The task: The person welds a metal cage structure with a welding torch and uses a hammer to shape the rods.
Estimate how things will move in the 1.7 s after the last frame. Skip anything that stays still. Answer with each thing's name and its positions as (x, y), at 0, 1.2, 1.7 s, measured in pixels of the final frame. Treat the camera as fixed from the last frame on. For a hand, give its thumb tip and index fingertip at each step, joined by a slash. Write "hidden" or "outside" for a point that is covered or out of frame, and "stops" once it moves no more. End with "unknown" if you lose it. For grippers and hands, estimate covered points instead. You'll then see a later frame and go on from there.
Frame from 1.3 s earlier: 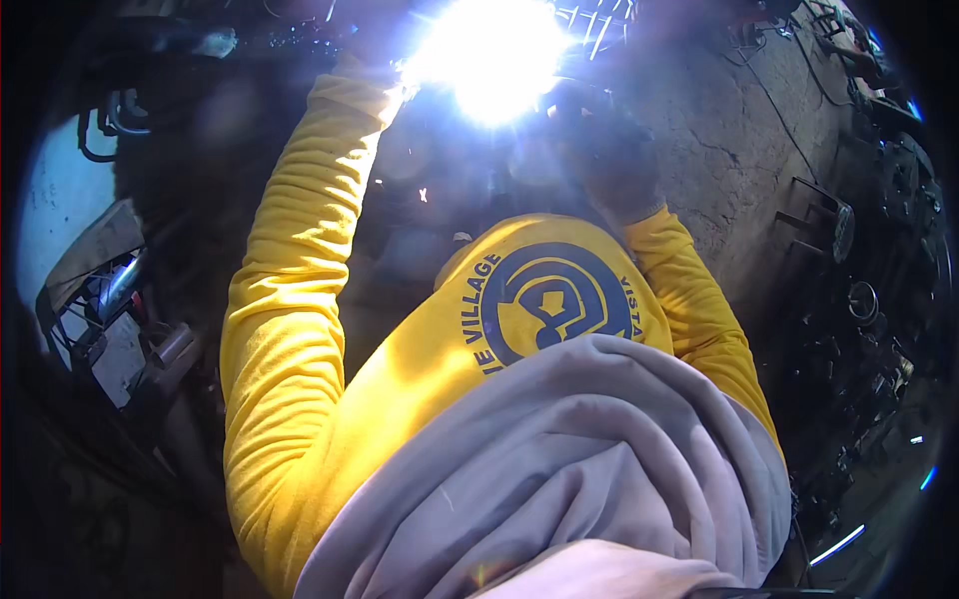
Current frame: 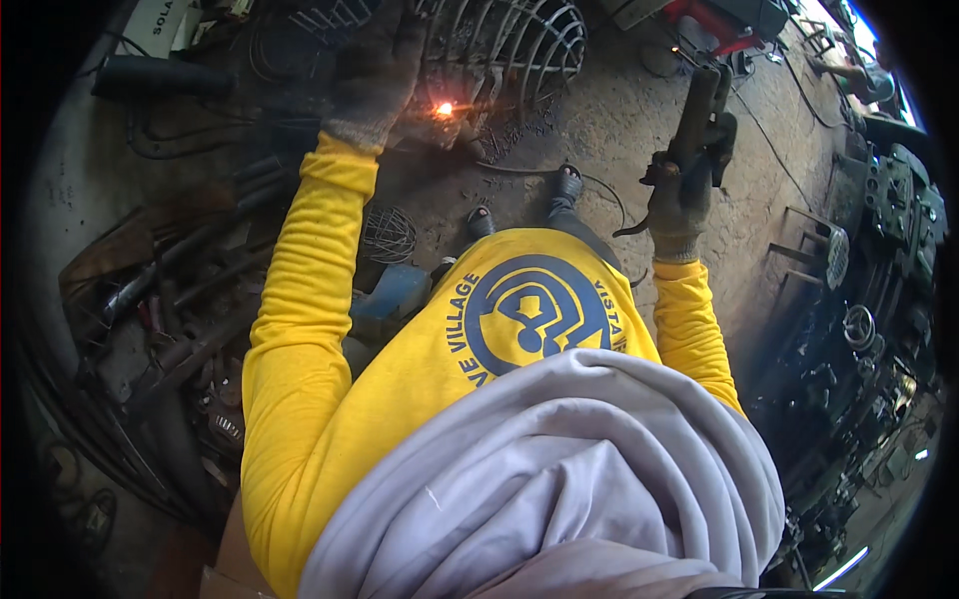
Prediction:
welding electrode holder: (700, 120) (581, 8) (561, 3)
curved metal rod cage: (494, 48) (449, 53) (438, 63)
left hand: (418, 24)/(405, 10) (363, 62)/(351, 71) (352, 80)/(330, 85)
right hand: (663, 160)/(674, 141) (607, 41)/(592, 41) (598, 32)/(580, 38)

